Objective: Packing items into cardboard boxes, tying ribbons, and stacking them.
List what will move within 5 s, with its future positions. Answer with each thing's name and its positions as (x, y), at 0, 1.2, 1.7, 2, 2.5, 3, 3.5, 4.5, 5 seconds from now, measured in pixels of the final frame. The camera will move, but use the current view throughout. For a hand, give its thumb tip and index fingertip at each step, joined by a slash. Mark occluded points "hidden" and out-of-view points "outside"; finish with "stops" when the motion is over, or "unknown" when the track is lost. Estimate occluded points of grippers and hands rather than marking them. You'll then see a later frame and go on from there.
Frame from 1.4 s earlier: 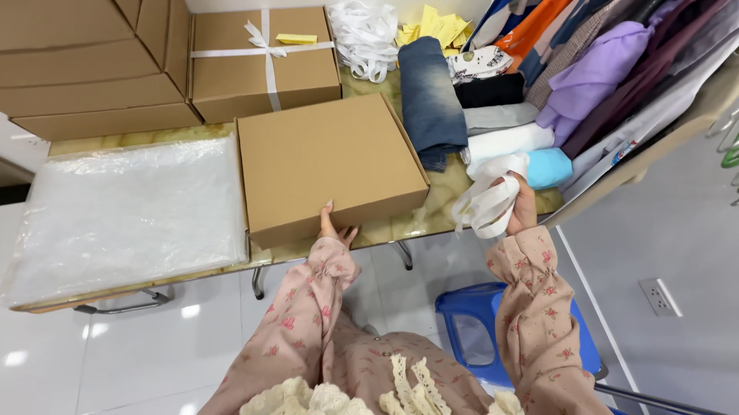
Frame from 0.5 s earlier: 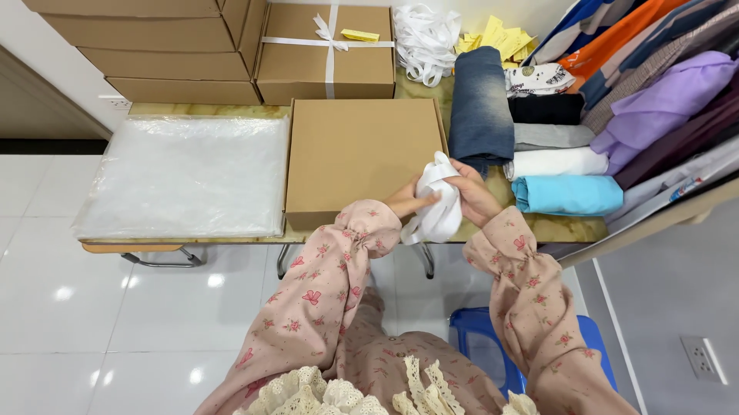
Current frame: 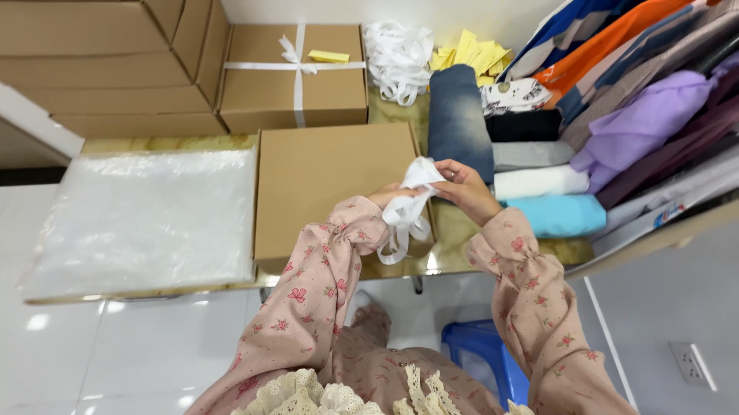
white ribbon: (410, 205) (420, 93) (407, 17) hidden hidden hidden hidden hidden hidden
plain brown cardboard box: (337, 190) (337, 190) (337, 190) (337, 190) (337, 190) (337, 190) (337, 190) (370, 185) (369, 178)
left hand: (427, 191)/(421, 193) (427, 83)/(418, 90) (415, 6)/(397, 23) (413, 29)/(400, 40) (403, 53)/(407, 53) (346, 105)/(348, 107) (262, 223)/(263, 223) (292, 243)/(301, 249) (261, 178)/(273, 177)
right hand: (432, 185)/(429, 168) (448, 65)/(445, 59) (463, 97)/(456, 96) (462, 102)/(454, 101) (478, 100)/(470, 97) (498, 149)/(489, 146) (452, 215)/(449, 220) (457, 227)/(455, 241) (480, 161)/(469, 169)

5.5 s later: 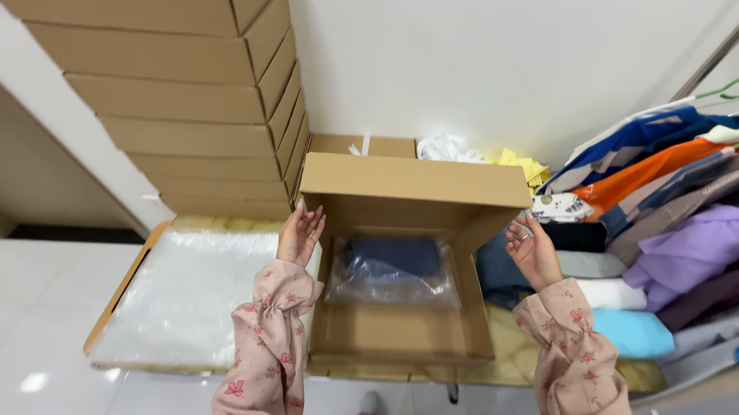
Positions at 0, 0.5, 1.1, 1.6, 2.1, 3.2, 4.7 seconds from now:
plain brown cardboard box: (404, 263) (396, 245) stops
folded jeans in clear plastic bag: (393, 267) (393, 267) (393, 267) (393, 267) (394, 258) (334, 276) (240, 269)
left hand: (300, 203)/(307, 214) (309, 159)/(312, 162) (303, 214)/(308, 217) (336, 266)/(323, 272) (347, 258)/(327, 271) (257, 295)/(264, 297) (235, 250)/(239, 250)
right hand: (529, 216)/(519, 219) (513, 188)/(504, 187) (492, 233)/(492, 241) (453, 277)/(464, 276) (444, 261)/(459, 272) (391, 269)/(394, 274) (313, 268)/(324, 258)

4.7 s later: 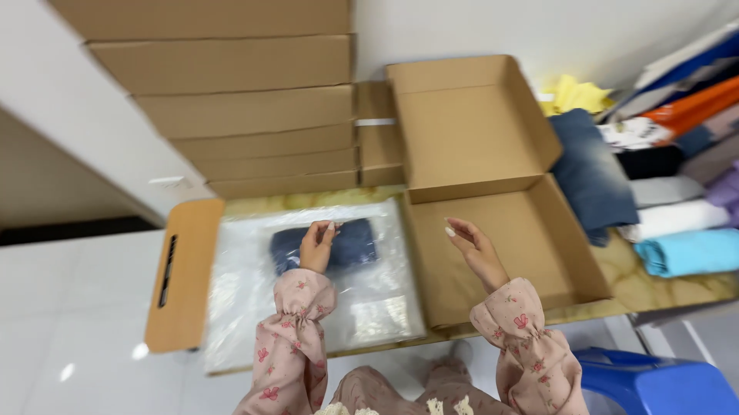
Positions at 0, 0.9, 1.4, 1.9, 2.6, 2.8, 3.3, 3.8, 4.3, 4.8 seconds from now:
plain brown cardboard box: (487, 207) (492, 191) (499, 183) (490, 190) (534, 231) (524, 232) (508, 241) (509, 243) (515, 242) (509, 234)
left hand: (332, 224)/(334, 223) (406, 150)/(398, 160) (408, 162)/(400, 163) (406, 184)/(398, 181) (454, 239)/(434, 208) (444, 283)/(436, 257) (430, 325)/(425, 298) (421, 336)/(416, 302) (434, 290)/(415, 287) (439, 281)/(418, 293)
right hand: (449, 232)/(450, 219) (619, 154)/(615, 152) (577, 146)/(600, 131) (561, 154)/(568, 149) (630, 224)/(637, 206) (630, 254)/(637, 236) (629, 305)/(609, 278) (632, 317)/(606, 277) (588, 304)/(595, 258) (576, 293)/(594, 258)

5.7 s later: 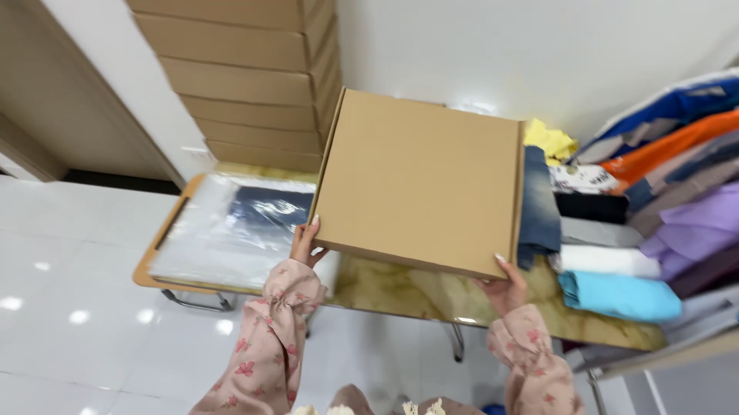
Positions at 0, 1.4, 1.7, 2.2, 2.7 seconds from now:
plain brown cardboard box: (418, 182) outside outside outside outside
left hand: (316, 219)/(313, 225) outside outside outside outside
right hand: (497, 258)/(496, 245) outside outside outside outside

